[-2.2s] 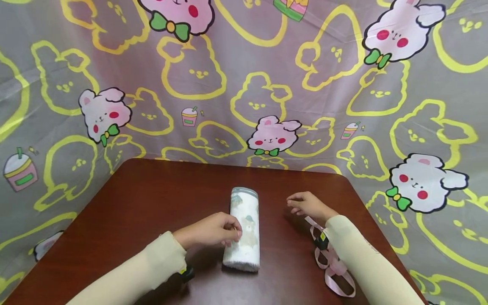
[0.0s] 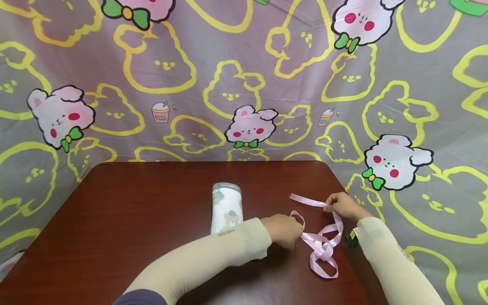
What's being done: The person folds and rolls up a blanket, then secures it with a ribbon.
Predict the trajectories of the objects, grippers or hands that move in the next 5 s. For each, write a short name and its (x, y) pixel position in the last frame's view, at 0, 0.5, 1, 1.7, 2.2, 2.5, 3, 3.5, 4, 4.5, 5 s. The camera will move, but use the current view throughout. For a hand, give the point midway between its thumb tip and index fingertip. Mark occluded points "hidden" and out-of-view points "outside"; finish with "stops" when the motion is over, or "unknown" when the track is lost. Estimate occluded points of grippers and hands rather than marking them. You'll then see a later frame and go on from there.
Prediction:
pink satin ribbon: (322, 247) (309, 245) (285, 219) (221, 198) (204, 194) (195, 203) (197, 204) (202, 200) (205, 207) (207, 206) (211, 204)
left hand: (291, 245) (270, 202) (240, 174) (170, 149) (112, 175) (103, 189) (100, 207) unknown
right hand: (326, 209) (324, 194) (327, 189) (329, 196) (334, 198) (335, 200) (339, 200) (313, 197) (297, 214) (296, 213) (304, 212)

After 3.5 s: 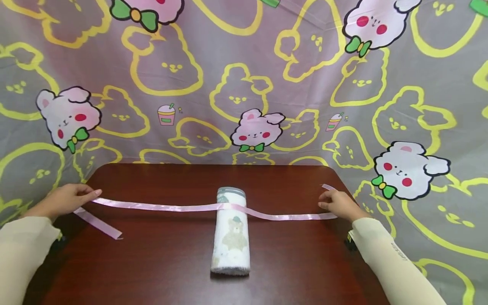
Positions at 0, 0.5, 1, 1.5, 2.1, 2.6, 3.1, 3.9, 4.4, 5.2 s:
pink satin ribbon: (209, 208) (209, 215) (208, 213) (209, 212) (208, 212) (208, 210) (208, 188) (209, 193) stops
right hand: (320, 204) (303, 221) (302, 219) (310, 218) (314, 225) (325, 206) (318, 187) (313, 187) (297, 193) (295, 195)

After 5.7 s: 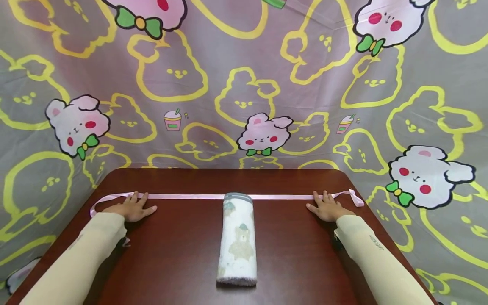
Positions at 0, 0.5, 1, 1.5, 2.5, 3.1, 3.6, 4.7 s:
pink satin ribbon: (215, 197) (215, 197) (215, 199) (214, 201) (213, 207) stops
left hand: (150, 202) (150, 202) (150, 202) (148, 205) (145, 213) (143, 221) (144, 217) (202, 215)
right hand: (311, 199) (321, 202) (323, 203) (324, 207) (328, 213) unknown

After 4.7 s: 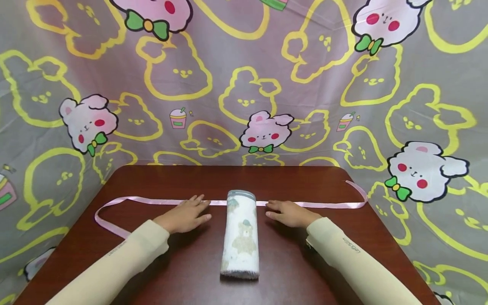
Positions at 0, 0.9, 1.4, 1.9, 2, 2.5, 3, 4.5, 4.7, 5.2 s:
pink satin ribbon: (219, 202) (219, 204) (219, 203) (219, 203) (218, 203) (218, 203) (218, 202) (218, 212) (218, 215) (217, 219)
left hand: (206, 209) (212, 211) (222, 209) (208, 206) (199, 204) (165, 201) (171, 208) (163, 224) (162, 225) (157, 230)
right hand: (269, 209) (259, 207) (258, 208) (268, 206) (276, 204) (295, 204) (294, 205) (312, 219) (315, 223) (326, 227)

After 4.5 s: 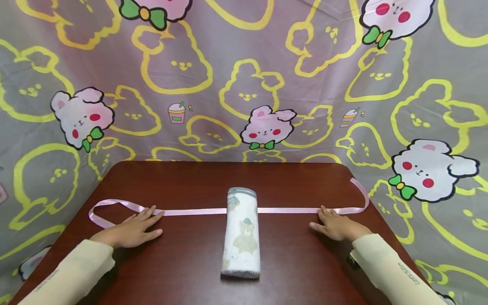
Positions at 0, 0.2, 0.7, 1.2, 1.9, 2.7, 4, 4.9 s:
pink satin ribbon: (218, 211) (218, 213) (218, 218) (217, 220) (217, 225) stops
right hand: (314, 218) (318, 222) (328, 226) (328, 232) (331, 238) (336, 235) (372, 214) (372, 199)

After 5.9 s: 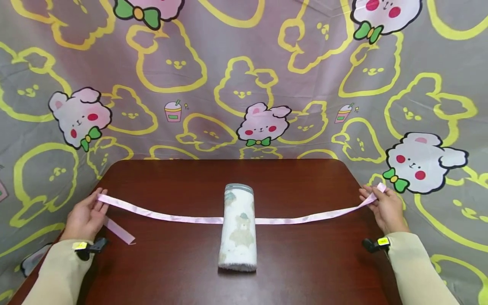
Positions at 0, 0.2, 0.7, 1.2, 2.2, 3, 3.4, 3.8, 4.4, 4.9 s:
pink satin ribbon: (216, 220) (215, 220) (216, 218) (215, 218) (216, 223) (212, 221) (226, 210) (201, 224) (210, 222) (210, 222)
left hand: (96, 189) (92, 184) (83, 153) (78, 126) (116, 147) (98, 171) (93, 172) (99, 178) (106, 190) (103, 193)
right hand: (374, 186) (377, 179) (382, 155) (393, 123) (273, 106) (165, 148) (141, 205) (164, 204) (259, 197) (254, 209)

